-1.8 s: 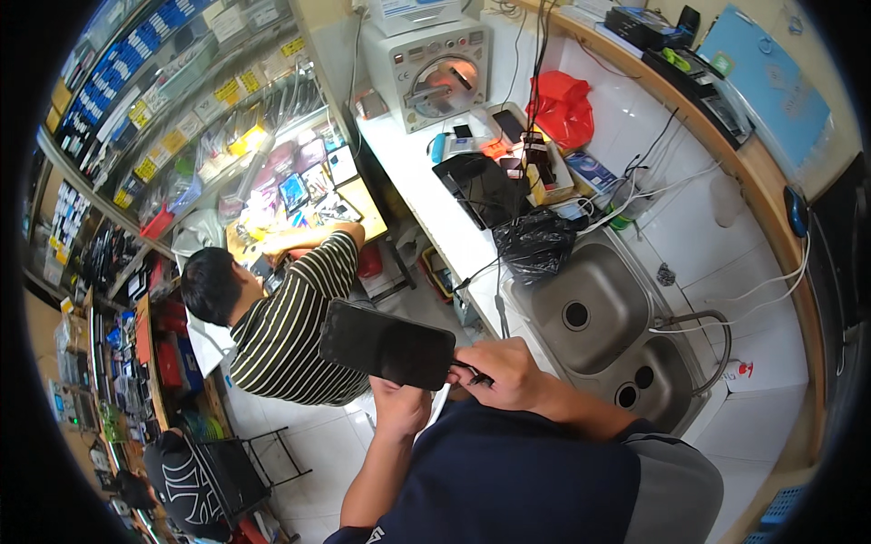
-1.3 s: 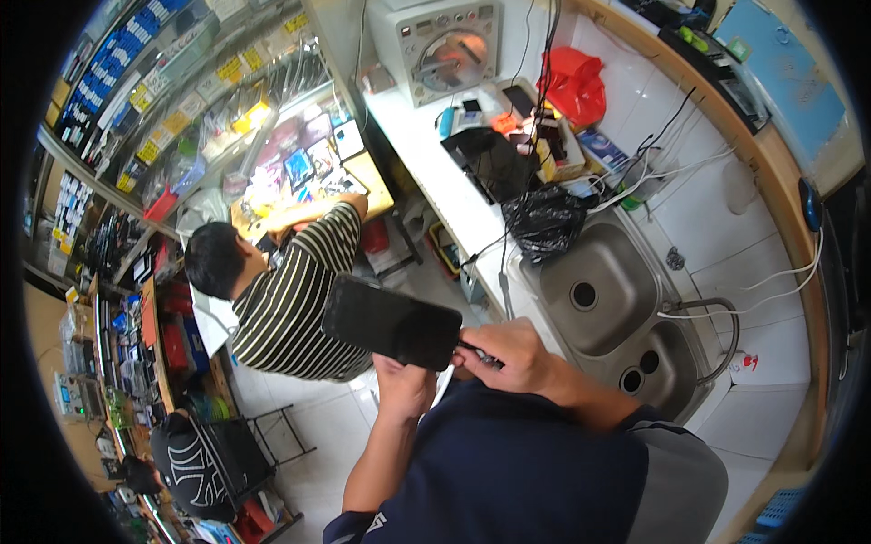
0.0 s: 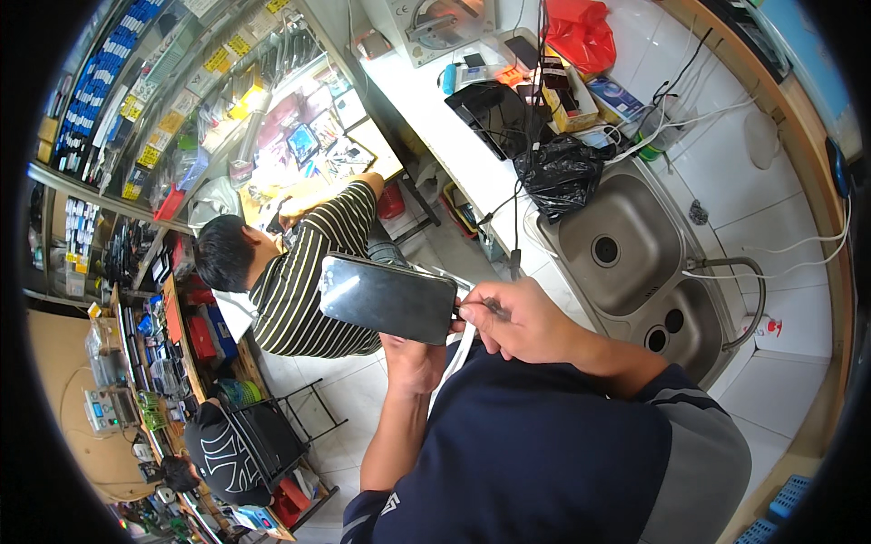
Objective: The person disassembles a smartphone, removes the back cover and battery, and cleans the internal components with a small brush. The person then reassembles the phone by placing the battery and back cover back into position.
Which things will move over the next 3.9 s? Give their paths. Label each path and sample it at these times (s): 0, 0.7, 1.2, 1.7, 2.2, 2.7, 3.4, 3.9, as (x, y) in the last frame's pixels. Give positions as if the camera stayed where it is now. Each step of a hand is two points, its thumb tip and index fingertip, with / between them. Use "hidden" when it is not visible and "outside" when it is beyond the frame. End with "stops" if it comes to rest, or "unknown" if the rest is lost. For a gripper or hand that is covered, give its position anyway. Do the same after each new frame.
black smartphone: (388, 299) (431, 280) (427, 287) (411, 302) (395, 311) (385, 301) (363, 290) (356, 292)
black multi-head charging cable: (487, 307) (530, 271) (521, 289) (496, 326) (482, 330) (490, 325) (464, 318) (465, 323)
left hand: (432, 315)/(426, 292) (481, 305)/(472, 276) (474, 311)/(467, 281) (457, 328)/(459, 310) (445, 325)/(433, 306) (435, 317)/(417, 292) (390, 313)/(380, 286) (399, 314)/(388, 288)
right hand: (462, 311)/(463, 322) (514, 261)/(503, 240) (490, 332)/(471, 264) (472, 347)/(457, 280) (452, 356)/(439, 284) (471, 317)/(459, 303) (440, 318)/(438, 297) (440, 311)/(438, 296)

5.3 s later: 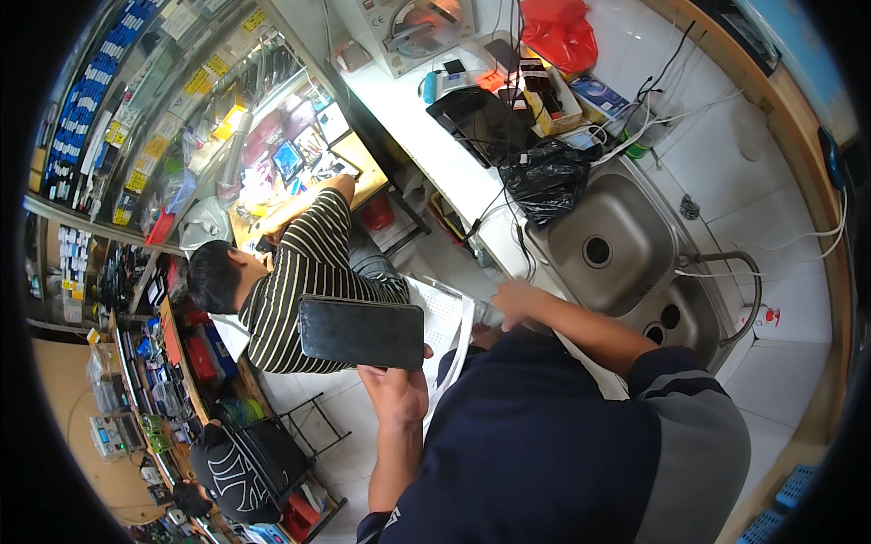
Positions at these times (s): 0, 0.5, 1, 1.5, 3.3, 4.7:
black smartphone: (361, 333) (339, 350) (326, 331) (345, 295) (385, 313) (390, 309)
black multi-head charging cable: (474, 227) (479, 240) (442, 286) (460, 308) (494, 341) (462, 365)
left hand: (406, 345)/(392, 330) (376, 360)/(355, 340) (356, 344)/(337, 324) (374, 315)/(361, 289) (428, 324)/(414, 304) (437, 323)/(432, 308)
right hand: (501, 312)/(502, 307) (465, 267)/(467, 266) (450, 291)/(448, 292) (454, 313)/(459, 319) (476, 320)/(469, 267) (480, 333)/(460, 291)

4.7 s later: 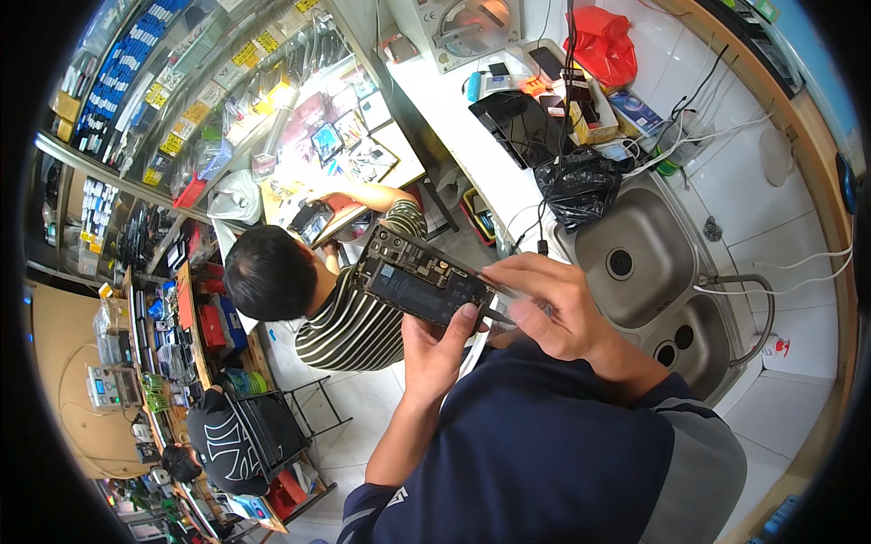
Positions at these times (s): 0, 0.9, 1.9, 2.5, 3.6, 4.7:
black smartphone: (425, 282) (417, 290) (411, 294) (422, 292) (412, 309) (409, 313)
black multi-head charging cable: (505, 318) (494, 329) (490, 327) (496, 335) (487, 348) (487, 349)
left hand: (468, 302)/(464, 288) (430, 290)/(430, 282) (419, 286)/(418, 284) (361, 303)/(411, 250) (340, 305)/(405, 266) (335, 312)/(404, 276)
right hand: (511, 311)/(495, 271) (497, 322)/(483, 284) (475, 345)/(457, 284) (458, 359)/(462, 280) (459, 367)/(465, 308) (456, 367)/(461, 314)

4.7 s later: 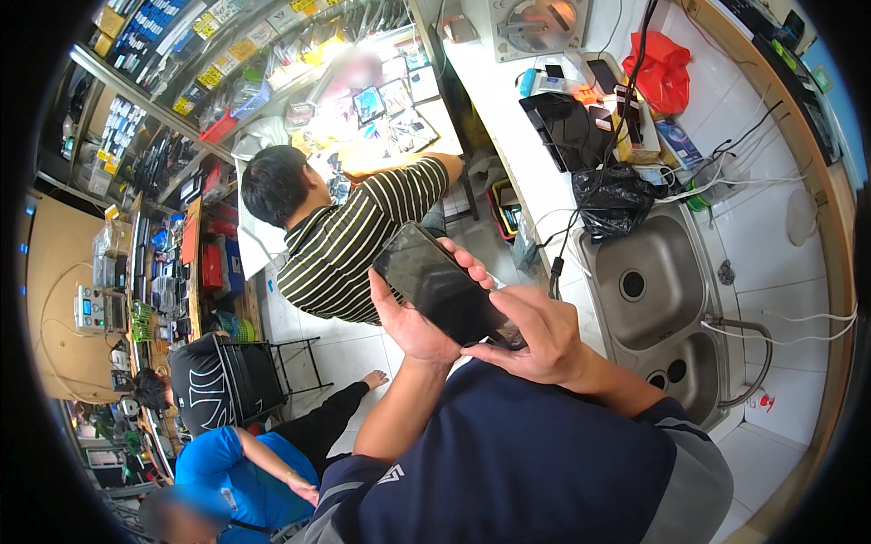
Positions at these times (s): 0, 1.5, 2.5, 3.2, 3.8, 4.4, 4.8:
black smartphone: (438, 284) (444, 281) (444, 278) (438, 270) (407, 243) (364, 273) (361, 283)
black multi-head charging cable: (508, 336) (513, 336) (507, 329) (490, 315) (444, 264) (490, 230) (419, 295)
left hand: (359, 269)/(441, 246) (370, 265)/(450, 239) (370, 265)/(451, 227) (369, 260)/(440, 225) (349, 249)/(409, 208) (310, 282)/(352, 239) (312, 287)/(359, 240)
right hand: (471, 349)/(492, 295) (478, 344)/(502, 283) (517, 315)/(505, 282) (510, 290)/(492, 270) (468, 256)/(459, 241) (404, 282)/(403, 267) (408, 324)/(408, 271)

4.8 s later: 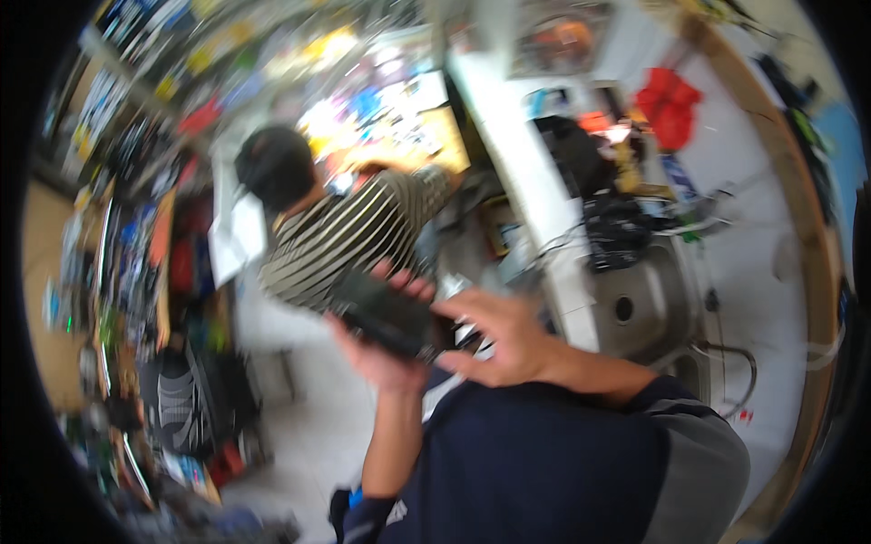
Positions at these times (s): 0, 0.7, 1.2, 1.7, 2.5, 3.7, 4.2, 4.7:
black smartphone: (385, 316) (367, 318) (369, 329) (345, 361) (320, 400) (331, 369) (312, 376) (306, 379)
black multi-head charging cable: (467, 337) (468, 341) (513, 340) (522, 226) stops
left hand: (322, 316)/(380, 265) (293, 326)/(347, 277) (308, 323)/(348, 290) (283, 349)/(330, 325) (267, 406)/(298, 348) (255, 369)/(312, 318) (242, 384)/(287, 337) (231, 397)/(268, 345)
right hand: (442, 363)/(443, 306) (442, 343)/(442, 327) (452, 351)/(453, 342) (454, 370)/(454, 337) (375, 400)/(363, 376) (401, 336)/(381, 331) (387, 339)/(370, 337) (392, 344)/(378, 341)

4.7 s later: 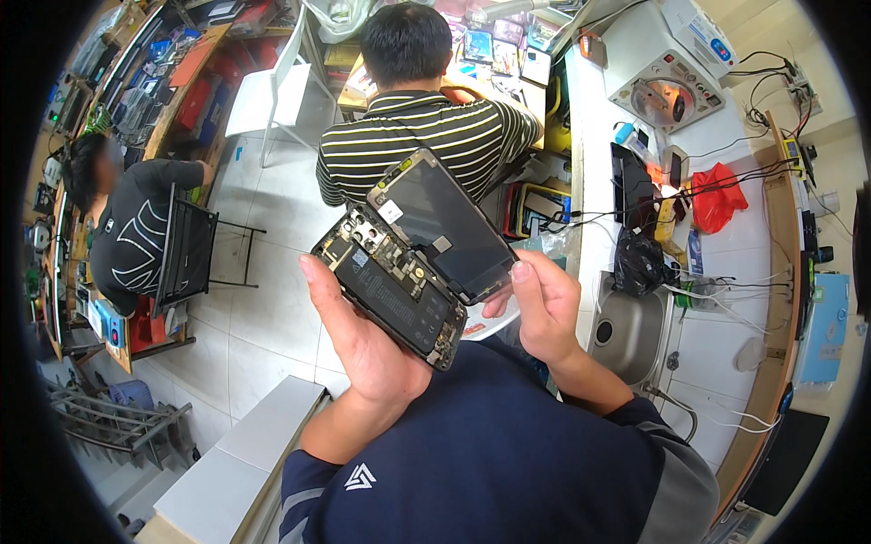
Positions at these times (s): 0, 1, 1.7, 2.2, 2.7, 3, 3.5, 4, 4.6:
black smartphone: (410, 269) (420, 276) (405, 273) (391, 284) (389, 278) (394, 280) (401, 280) (465, 287) (455, 318)
left hand: (294, 258)/(391, 210) (307, 249)/(407, 213) (289, 258)/(390, 211) (288, 254)/(404, 200) (281, 256)/(400, 194) (289, 253)/(390, 205) (312, 231)/(384, 198) (395, 233)/(473, 219) (377, 282)/(451, 260)
right hand: (517, 266)/(489, 259) (533, 295)/(514, 280) (518, 277)/(490, 268) (468, 351)/(475, 307) (440, 352)/(462, 297) (441, 358)/(459, 308) (439, 348)/(465, 302) (494, 358)/(517, 304) (547, 218)/(548, 218)

